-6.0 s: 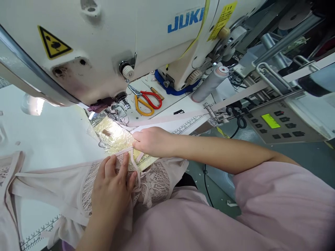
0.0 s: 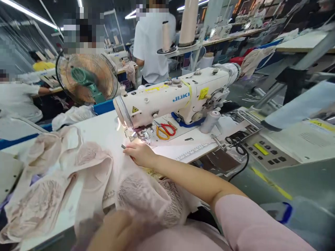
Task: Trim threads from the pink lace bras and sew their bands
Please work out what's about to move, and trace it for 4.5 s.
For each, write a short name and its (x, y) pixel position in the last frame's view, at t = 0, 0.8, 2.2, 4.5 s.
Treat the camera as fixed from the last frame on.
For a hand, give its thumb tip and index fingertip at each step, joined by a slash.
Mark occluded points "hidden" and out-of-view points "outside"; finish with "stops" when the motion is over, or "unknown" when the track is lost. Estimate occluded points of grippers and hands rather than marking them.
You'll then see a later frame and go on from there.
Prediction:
pink lace bra: (142, 195) (141, 197) (162, 177) (159, 184)
small metal thread snips: (124, 146) (154, 169) (180, 151) (163, 149)
right hand: (129, 154)/(123, 153) (156, 185)/(154, 176) (182, 159)/(180, 157) (164, 158)/(164, 156)

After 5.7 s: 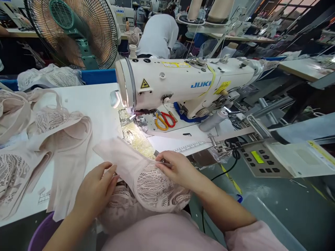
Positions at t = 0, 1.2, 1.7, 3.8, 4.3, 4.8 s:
pink lace bra: (149, 183) (152, 211) (135, 192) (114, 212) (106, 221) (106, 220)
left hand: (116, 175)/(116, 167) (136, 229)/(151, 215) (111, 192)/(118, 179) (107, 197)/(113, 189) unknown
right hand: (158, 163)/(157, 164) (165, 168)/(165, 168) (151, 165)/(153, 165) (131, 197)/(133, 198) (118, 198)/(114, 193) (102, 198)/(103, 191)

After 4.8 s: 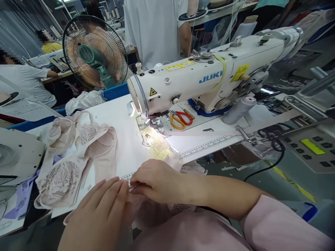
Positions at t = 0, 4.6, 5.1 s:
pink lace bra: (137, 208) (198, 179) (160, 207)
right hand: (132, 190)/(132, 186) (196, 148)/(192, 136) (150, 197)/(150, 179)

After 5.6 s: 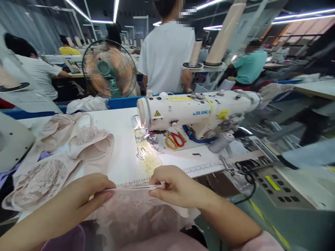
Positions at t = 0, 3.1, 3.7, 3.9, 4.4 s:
pink lace bra: (137, 209) (135, 191) (136, 204) (134, 205) (137, 201)
left hand: (110, 193)/(115, 192) (115, 176)/(107, 169) (120, 168)/(116, 175) (118, 169)/(117, 175) (115, 168)/(115, 176)
right hand: (151, 194)/(152, 192) (153, 184)/(158, 185) (155, 186)/(159, 184) (154, 186)/(158, 184) (151, 187)/(156, 186)

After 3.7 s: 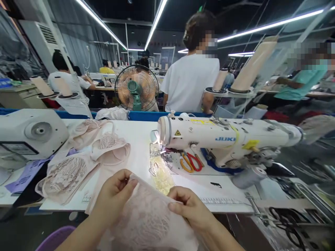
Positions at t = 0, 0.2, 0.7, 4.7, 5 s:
pink lace bra: (149, 220) (147, 220) (150, 217) (157, 222) (154, 228)
left hand: (140, 178)/(135, 184) (139, 178)/(135, 184) (135, 177)/(133, 185) (146, 198)/(136, 189) (144, 200)/(141, 205)
right hand: (170, 207)/(172, 207) (168, 206)/(172, 206) (165, 206)/(169, 207) (178, 227)/(181, 237) (176, 226)/(182, 238)

